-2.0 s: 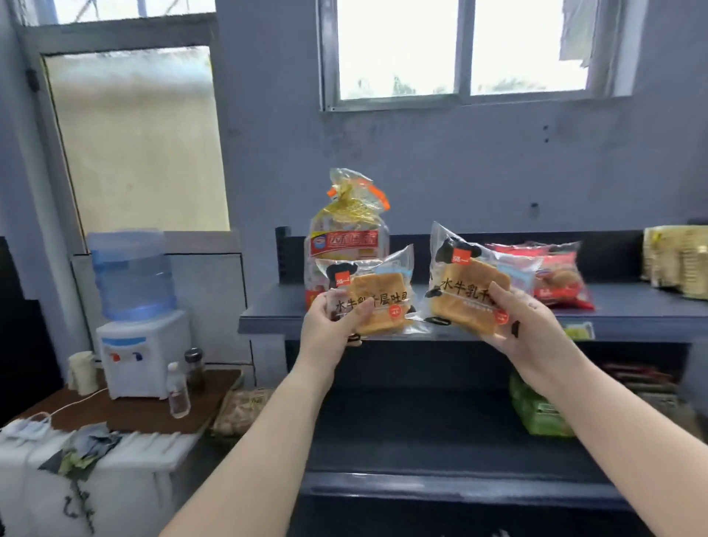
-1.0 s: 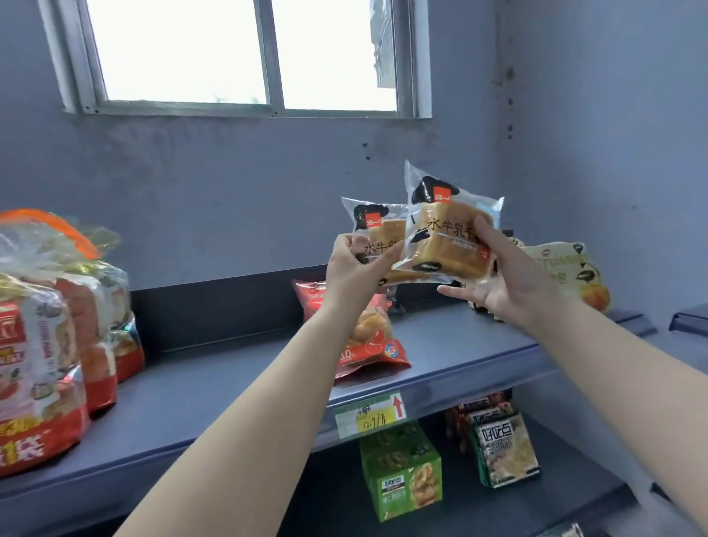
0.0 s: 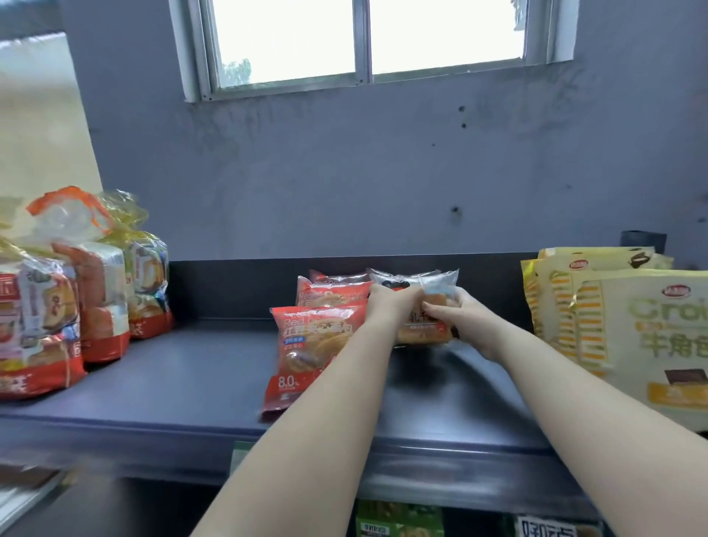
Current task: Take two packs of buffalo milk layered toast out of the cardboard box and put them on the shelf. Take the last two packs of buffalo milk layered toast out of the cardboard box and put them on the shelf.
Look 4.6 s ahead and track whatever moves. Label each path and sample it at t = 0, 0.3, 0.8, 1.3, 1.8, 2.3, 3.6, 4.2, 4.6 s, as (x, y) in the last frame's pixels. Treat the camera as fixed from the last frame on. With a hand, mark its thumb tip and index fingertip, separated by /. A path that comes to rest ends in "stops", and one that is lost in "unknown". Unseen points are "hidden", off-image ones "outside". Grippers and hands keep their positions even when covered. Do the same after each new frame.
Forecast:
clear pack of buffalo milk toast: (412, 293) (401, 284) (404, 319) stops
clear pack of buffalo milk toast: (423, 316) (413, 323) stops
left hand: (429, 292)/(389, 284) (417, 299)/(363, 284) (365, 298)/(358, 282) outside unknown
right hand: (419, 307)/(425, 293) (408, 316)/(425, 292) (384, 280)/(387, 257) outside unknown

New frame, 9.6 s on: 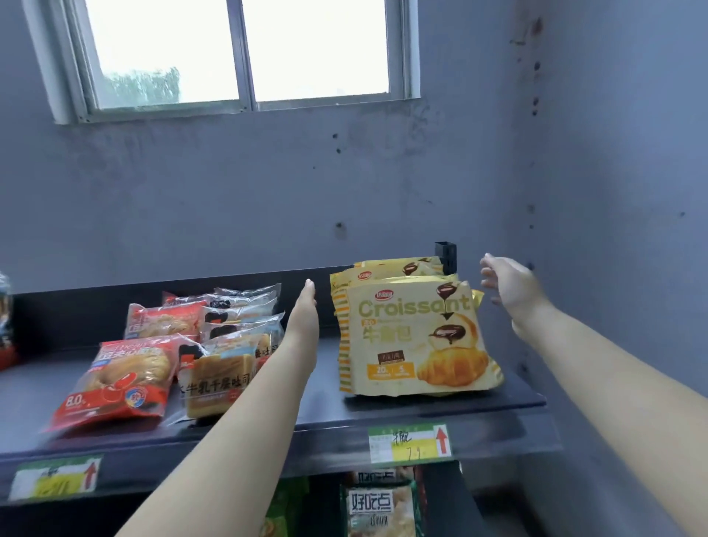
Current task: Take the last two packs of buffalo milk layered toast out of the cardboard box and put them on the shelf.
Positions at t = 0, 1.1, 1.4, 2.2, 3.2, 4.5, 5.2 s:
row of yellow croissant bags: (415, 334) (426, 335) (435, 334) (421, 324) (442, 311) stops
left hand: (311, 281)/(313, 288) (343, 286)/(383, 303) (362, 285)/(393, 299) (358, 278)/(378, 288) (214, 309)/(209, 289) (154, 316)/(195, 330) (162, 278)/(194, 298)
right hand: (486, 254)/(474, 263) (473, 272)/(458, 297) (483, 272)/(467, 294) (466, 260)/(469, 256) (336, 305)/(343, 274) (238, 306)/(230, 330) (276, 284)/(239, 314)

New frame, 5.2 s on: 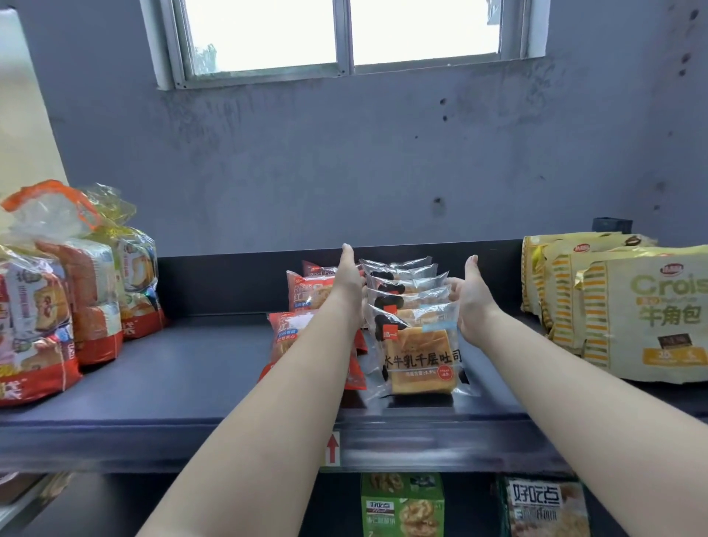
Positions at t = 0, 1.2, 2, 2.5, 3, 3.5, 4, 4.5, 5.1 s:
red pack of round bread: (299, 345) (299, 345) (299, 345) (323, 361) (310, 324) (330, 328) stops
right hand: (468, 255)/(418, 287) (438, 225)/(431, 259) (331, 203)/(348, 202) (276, 349)/(346, 310) (286, 342)/(345, 278) (211, 325)/(236, 265) (10, 294)/(71, 269) (57, 251)/(49, 267) (30, 254)/(34, 266)

